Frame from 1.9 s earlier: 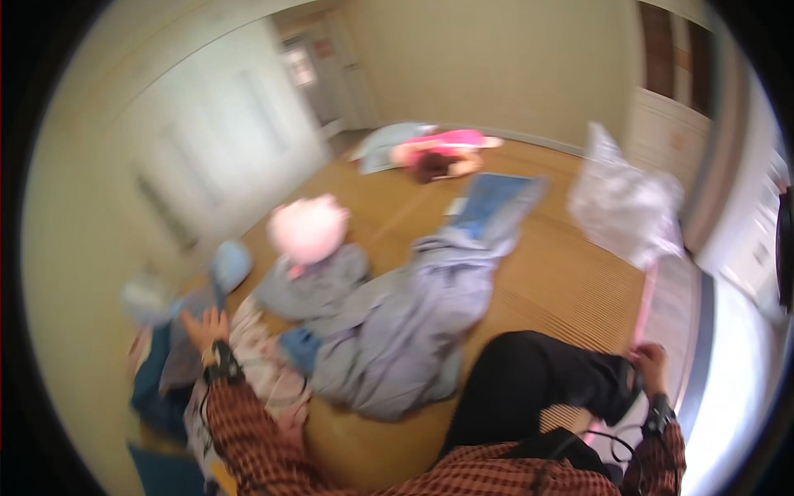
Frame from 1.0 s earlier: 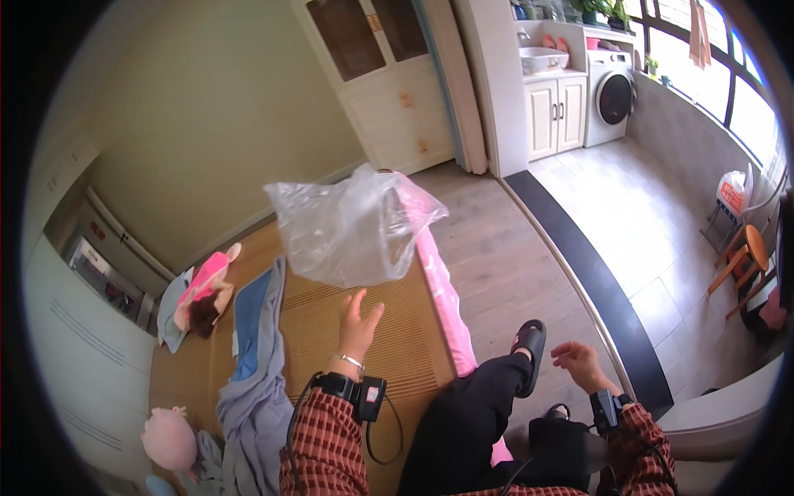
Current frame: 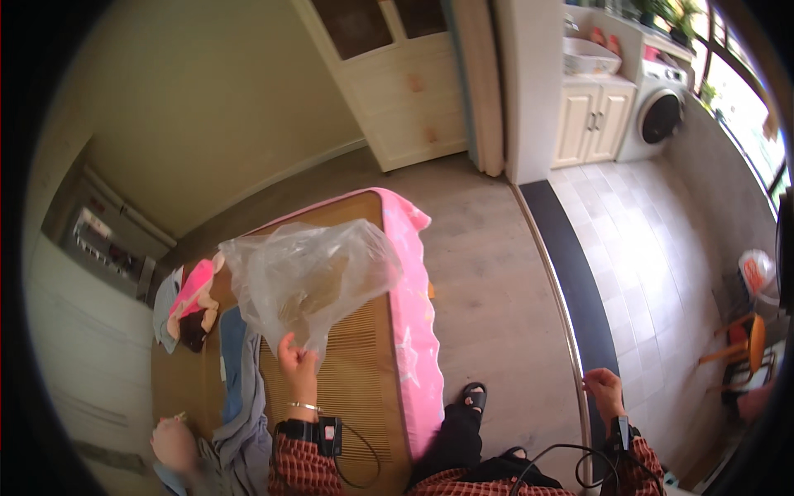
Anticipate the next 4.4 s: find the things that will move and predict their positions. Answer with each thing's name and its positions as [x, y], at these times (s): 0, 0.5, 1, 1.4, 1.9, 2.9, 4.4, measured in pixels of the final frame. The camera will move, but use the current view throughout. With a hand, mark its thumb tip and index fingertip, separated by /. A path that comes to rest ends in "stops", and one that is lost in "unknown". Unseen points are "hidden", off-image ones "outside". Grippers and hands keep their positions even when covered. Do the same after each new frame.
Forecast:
clear plastic bag: [308, 275] [291, 338] [286, 347] [290, 349] [284, 349] [320, 361] [326, 312]
left hand: [311, 351]/[307, 348] [289, 433]/[283, 427] [377, 432]/[345, 427] [368, 435]/[354, 430] [334, 442]/[335, 441] [346, 487]/[343, 489] [297, 427]/[301, 427]
right hand: [590, 379]/[588, 376] [478, 291]/[469, 290] [415, 287]/[409, 288] [382, 279]/[383, 284] [350, 277]/[352, 281] [376, 238]/[384, 240] [340, 234]/[326, 220]

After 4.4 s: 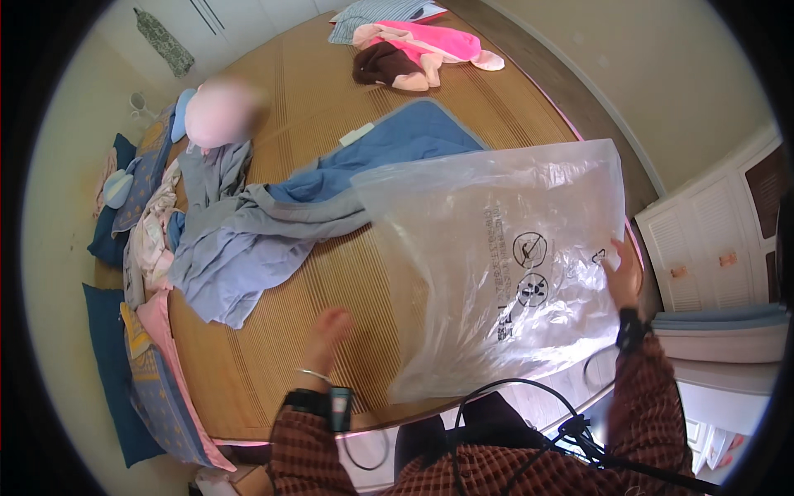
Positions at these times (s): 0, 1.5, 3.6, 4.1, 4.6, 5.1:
clear plastic bag: [499, 260] [493, 268] [538, 299] [553, 255] [505, 277] [499, 281]
left hand: [344, 315]/[345, 309] [403, 269]/[389, 266] [465, 162]/[463, 166] [409, 129]/[399, 89] [390, 290]/[379, 281] [374, 288]/[374, 291]
right hand: [600, 264]/[611, 240] [538, 332]/[547, 289] [633, 298]/[634, 295] [654, 248]/[656, 244] [577, 347]/[574, 345] [598, 328]/[597, 331]

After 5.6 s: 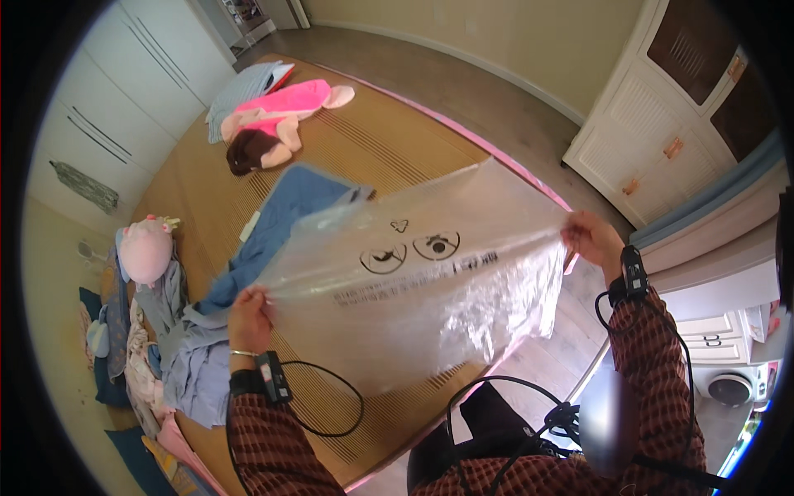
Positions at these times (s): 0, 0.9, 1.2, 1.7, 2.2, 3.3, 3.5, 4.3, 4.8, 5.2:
clear plastic bag: [416, 273] [412, 301] [412, 300] [411, 307] [410, 303] [407, 307] [412, 315] [404, 313] [419, 311] [419, 310]
left hand: [260, 294]/[261, 292] [318, 385]/[317, 388] [318, 387]/[315, 389] [316, 390]/[316, 393] [396, 334]/[370, 308] [360, 342]/[326, 322] [359, 360]/[328, 342] [362, 320]/[329, 293] [372, 305]/[341, 280] [364, 307]/[334, 285]
right hand: [572, 219]/[571, 222] [534, 314]/[540, 313] [536, 312]/[545, 305] [544, 303]/[548, 299] [429, 340]/[414, 317] [484, 331]/[481, 297] [488, 330]/[488, 294] [433, 303]/[418, 272] [414, 294]/[407, 263] [480, 268]/[481, 234]

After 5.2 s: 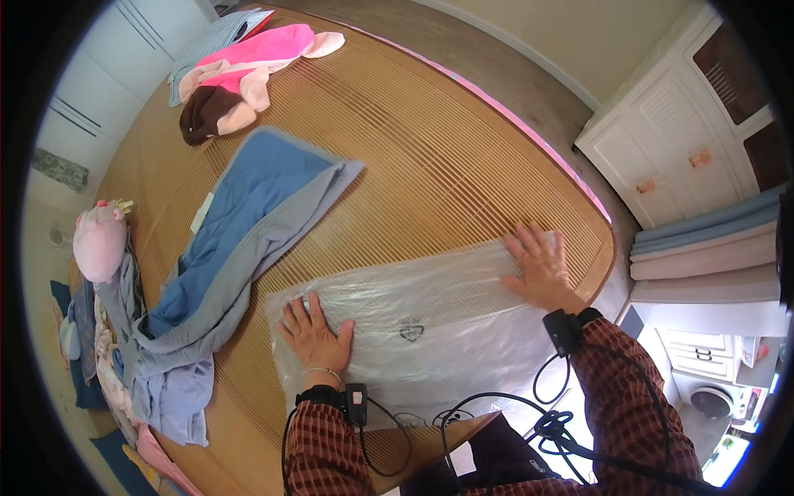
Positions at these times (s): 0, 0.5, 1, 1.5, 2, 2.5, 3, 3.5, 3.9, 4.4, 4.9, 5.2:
clear plastic bag: [422, 332] [417, 337] [418, 341] [425, 338] [428, 329] [407, 360] [308, 356] [321, 361] [319, 376] [316, 388] [325, 382] [333, 380]
left hand: [349, 322]/[310, 294] [345, 322]/[306, 294] [282, 305]/[269, 295] [400, 387]/[375, 357] [425, 326]/[419, 280] [434, 355]/[423, 317] [403, 429]/[400, 409] [431, 436]/[407, 405] [396, 463]/[385, 447] [334, 424]/[299, 408] [341, 421]/[305, 404] [343, 420]/[309, 404]
right hand: [502, 280]/[506, 236] [511, 317]/[516, 265] [498, 360]/[495, 321] [570, 322]/[581, 303] [587, 366]/[581, 345] [492, 427]/[473, 384] [284, 402]/[286, 397] [301, 387]/[302, 381] [343, 416]/[313, 396] [343, 404]/[323, 389] [325, 313]/[328, 297] [381, 352]/[377, 327]

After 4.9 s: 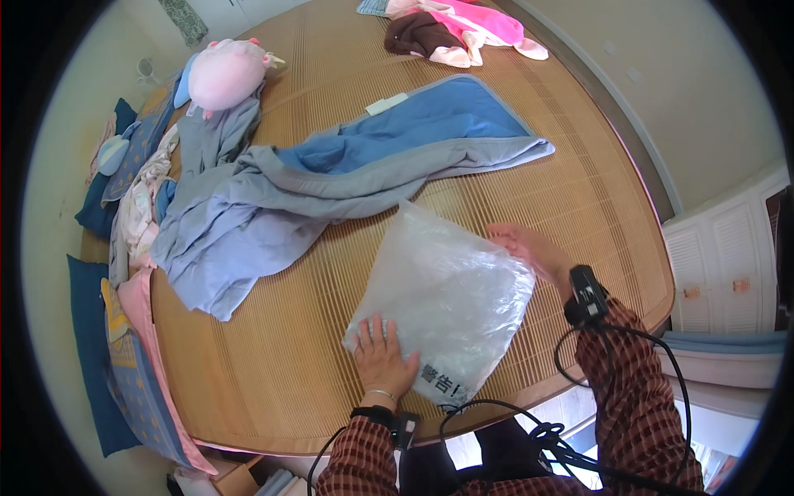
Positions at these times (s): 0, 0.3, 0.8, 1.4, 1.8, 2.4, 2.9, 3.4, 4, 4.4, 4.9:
clear plastic bag: [442, 301] [443, 305] [448, 300] [434, 306] [434, 302] [455, 301] [476, 307] [458, 308] [484, 291] [497, 273] [489, 276]
left hand: [413, 354]/[388, 322] [413, 355]/[388, 324] [415, 355]/[388, 329] [415, 357]/[390, 326] [414, 351]/[385, 320] [380, 290]/[361, 285] [406, 323]/[412, 294] [414, 313]/[420, 283] [407, 331]/[434, 311] [438, 317]/[435, 302] [429, 293]/[421, 302]
right hand: [506, 231]/[498, 225] [525, 288]/[516, 271] [462, 352]/[449, 340] [423, 274]/[418, 237] [447, 322]/[434, 277] [522, 322]/[523, 313] [568, 316]/[565, 294] [523, 364]/[503, 353] [549, 334]/[540, 321] [571, 279]/[563, 284] [516, 311]/[510, 277]

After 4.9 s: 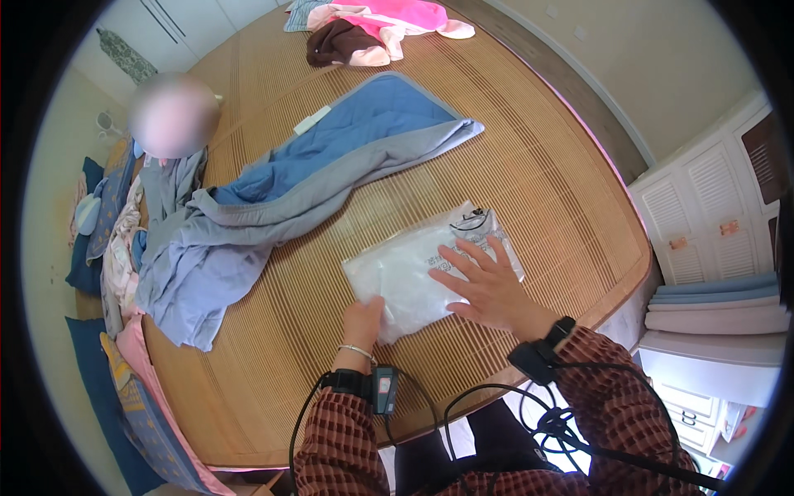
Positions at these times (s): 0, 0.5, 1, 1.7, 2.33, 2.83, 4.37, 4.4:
clear plastic bag: [432, 270] [421, 266] [411, 266] [410, 265] [459, 267] [462, 274] [461, 256] [459, 256]
left hand: [380, 295]/[377, 305] [431, 313]/[424, 281] [408, 288]/[380, 255] [408, 285]/[384, 253] [450, 313]/[409, 289] [456, 309]/[452, 270] [432, 276]/[407, 251] [456, 282]/[433, 252]
right hand: [459, 302]/[442, 271] [450, 298]/[436, 267] [444, 278]/[433, 243] [441, 277]/[433, 245] [482, 287]/[474, 255] [473, 299]/[469, 264] [502, 254]/[502, 255] [503, 255]/[504, 255]

